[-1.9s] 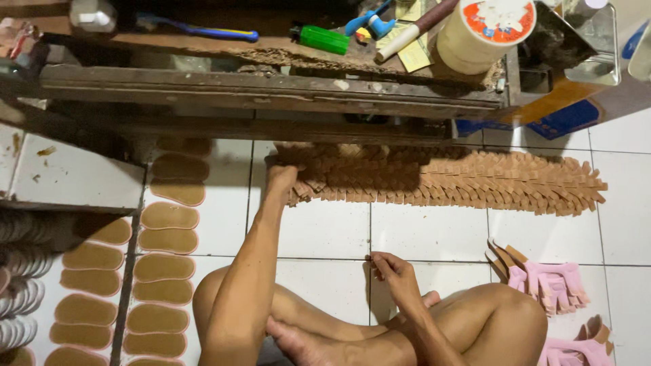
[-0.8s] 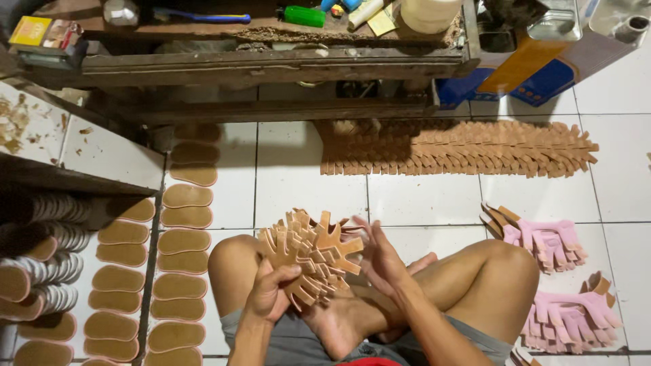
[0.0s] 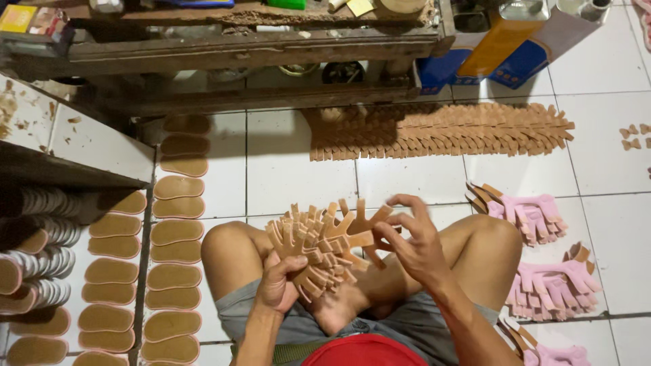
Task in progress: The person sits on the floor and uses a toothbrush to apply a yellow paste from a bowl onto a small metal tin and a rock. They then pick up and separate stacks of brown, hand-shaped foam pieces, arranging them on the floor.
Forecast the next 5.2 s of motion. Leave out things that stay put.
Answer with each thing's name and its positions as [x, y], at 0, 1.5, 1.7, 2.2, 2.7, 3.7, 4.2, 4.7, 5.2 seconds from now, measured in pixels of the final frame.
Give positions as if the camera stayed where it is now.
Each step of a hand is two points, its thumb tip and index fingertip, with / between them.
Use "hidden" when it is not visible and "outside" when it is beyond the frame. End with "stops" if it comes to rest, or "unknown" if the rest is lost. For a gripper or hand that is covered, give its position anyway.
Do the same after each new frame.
stack of brown hand-shaped foam pieces: [317, 247] [340, 242] [347, 243] [351, 240] [328, 249] [344, 244] [335, 231] [329, 211] [281, 189]
left hand: [302, 260]/[308, 230] [325, 245]/[330, 229] [331, 246]/[338, 234] [327, 233]/[334, 219] [319, 234]/[327, 222] [338, 239]/[343, 221] [334, 235]/[345, 223] [336, 214]/[333, 201] [284, 190]/[284, 186]
right hand: [384, 227]/[380, 223] [399, 230]/[393, 227] [386, 239]/[381, 240] [396, 232]/[392, 232] [411, 225]/[404, 224] [382, 236]/[367, 235] [374, 236]/[370, 221] [364, 228]/[370, 205] [366, 228]/[362, 221]

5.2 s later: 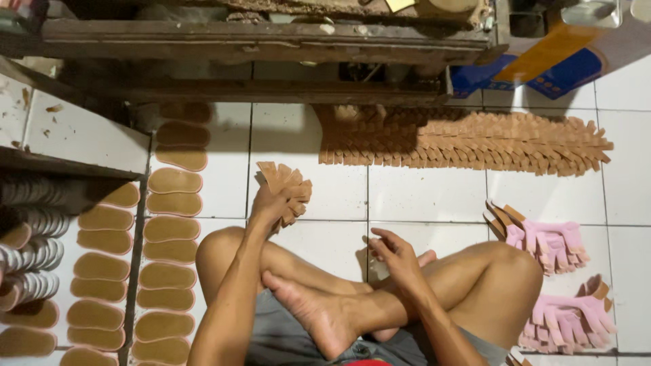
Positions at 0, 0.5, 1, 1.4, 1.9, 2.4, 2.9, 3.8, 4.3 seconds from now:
stack of brown hand-shaped foam pieces: hidden [330, 138] [347, 142] [336, 203] [362, 247] [371, 249] [333, 246] [368, 251] [347, 185]
left hand: [289, 191]/[289, 185] [331, 133]/[324, 132] [351, 141]/[352, 145] [341, 212]/[344, 202] [342, 247]/[342, 241] [362, 255]/[357, 230] [329, 254]/[338, 233] [367, 264]/[370, 235] [339, 183]/[347, 175]
right hand: [374, 240]/[370, 230] [374, 242]/[371, 234] [373, 241]/[368, 235] [394, 223]/[383, 212] [399, 250]/[393, 244] [405, 258]/[400, 247] [429, 247]/[419, 240] [406, 254]/[383, 254] [398, 184]/[406, 169]

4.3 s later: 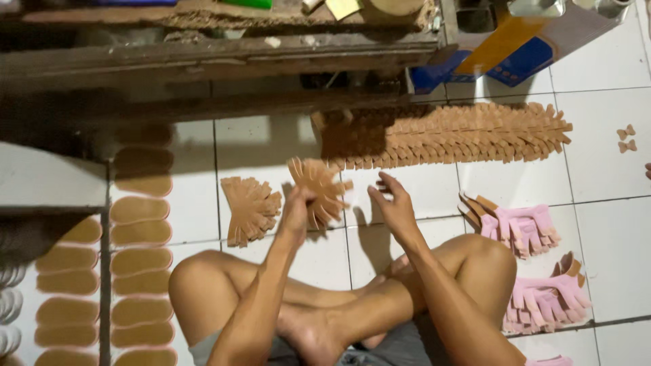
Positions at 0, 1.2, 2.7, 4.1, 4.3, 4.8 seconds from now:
stack of brown hand-shaped foam pieces: [319, 192] [356, 220] [339, 263] [335, 258] [328, 260] [339, 266]
left hand: [311, 191]/[318, 182] [324, 232]/[322, 203] [282, 266]/[304, 249] [332, 275]/[332, 259] [316, 275]/[322, 259] [328, 279]/[335, 256]
right hand: [369, 187]/[377, 170] [387, 222]/[384, 205] [389, 264]/[385, 269] [388, 257]/[376, 267] [406, 250]/[388, 256] [394, 259]/[377, 266]

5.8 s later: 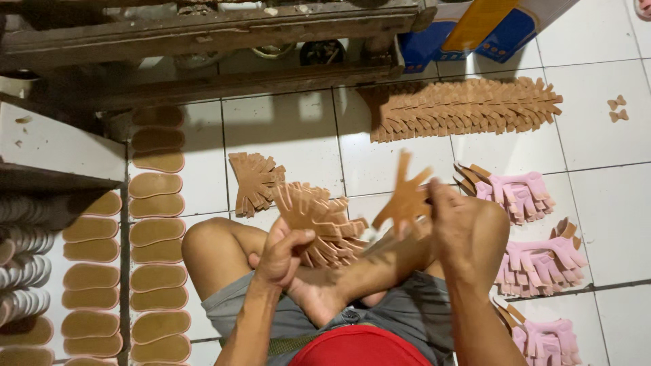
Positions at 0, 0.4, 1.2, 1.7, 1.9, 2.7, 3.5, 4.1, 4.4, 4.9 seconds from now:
stack of brown hand-shaped foam pieces: [254, 181] [254, 181] [254, 181] [258, 179] [261, 182] [313, 169] [293, 167] stops
stack of brown hand-shaped foam pieces: [319, 224] [352, 226] [328, 185] [324, 180] [325, 180] [321, 183] hidden hidden hidden hidden
bunch of brown hand-shaped foam pieces: hidden hidden hidden hidden hidden hidden [404, 116] [409, 120] [397, 136] [375, 189]
left hand: [308, 232]/[312, 202] [347, 236]/[356, 209] [330, 195]/[327, 189] [262, 184]/[250, 178] [274, 182]/[272, 183] [319, 174]/[306, 165] [373, 121]/[370, 117] [394, 115]/[389, 116] [382, 144]/[380, 139] [346, 206]/[361, 190]
right hand: [432, 186]/[418, 195] [385, 202]/[370, 220] [337, 191]/[345, 176] [331, 178]/[338, 166] [332, 178]/[339, 165] [328, 162]/[328, 154] [416, 122]/[444, 100] [429, 112]/[449, 106] [419, 138]/[437, 125] [401, 218]/[405, 188]

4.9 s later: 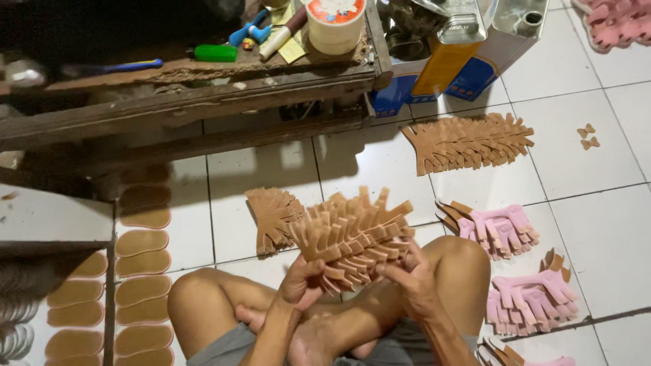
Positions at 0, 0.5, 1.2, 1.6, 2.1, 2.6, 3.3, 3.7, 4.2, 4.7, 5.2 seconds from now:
bunch of brown hand-shaped foam pieces: [353, 239] [358, 263] [359, 256] [360, 255] [347, 259] [347, 258] [341, 248] [332, 259] [336, 259] [336, 253] [338, 262]
left hand: [324, 260]/[339, 241] [319, 273]/[335, 280] [324, 274]/[330, 249] [330, 265]/[322, 246] [311, 265]/[307, 253] [326, 270]/[321, 243] [315, 272]/[303, 255] [295, 269]/[300, 249] [313, 276]/[314, 249] [328, 270]/[318, 251] [280, 275]/[293, 258]
right hand: [380, 267]/[384, 234] [387, 267]/[391, 252] [376, 278]/[377, 261] [369, 279]/[371, 263] [369, 275]/[364, 268] [359, 277]/[357, 269] [360, 263]/[358, 258] [376, 252]/[378, 271] [370, 258]/[359, 266] [376, 264]/[362, 273] [395, 254]/[386, 249]

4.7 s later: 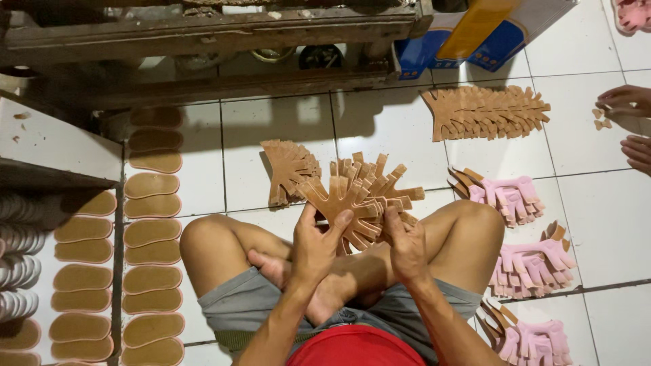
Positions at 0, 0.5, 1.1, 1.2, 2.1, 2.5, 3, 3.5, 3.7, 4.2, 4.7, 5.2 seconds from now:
bunch of brown hand-shaped foam pieces: [356, 201] [357, 210] [350, 208] [349, 205] [301, 208] [352, 211] [352, 210] [275, 203] [344, 210] [351, 217] [343, 218] [343, 220]
left hand: [349, 214]/[339, 198] [302, 216]/[314, 203] [334, 214]/[321, 192] [321, 213]/[309, 194] [297, 210]/[289, 185] [340, 221]/[341, 193] [347, 219]/[342, 194] [268, 206]/[288, 187] [315, 218]/[326, 188] [338, 223]/[335, 191] [323, 227]/[340, 206] [331, 218]/[351, 190]
right hand: [394, 215]/[378, 224] [414, 206]/[405, 201] [388, 213]/[380, 218] [400, 204]/[391, 215] [409, 212]/[394, 212] [380, 223]/[370, 220] [385, 216]/[362, 220] [437, 196]/[423, 190] [398, 207]/[385, 205] [384, 223]/[378, 229] [375, 222]/[372, 225] [365, 234]/[355, 228]

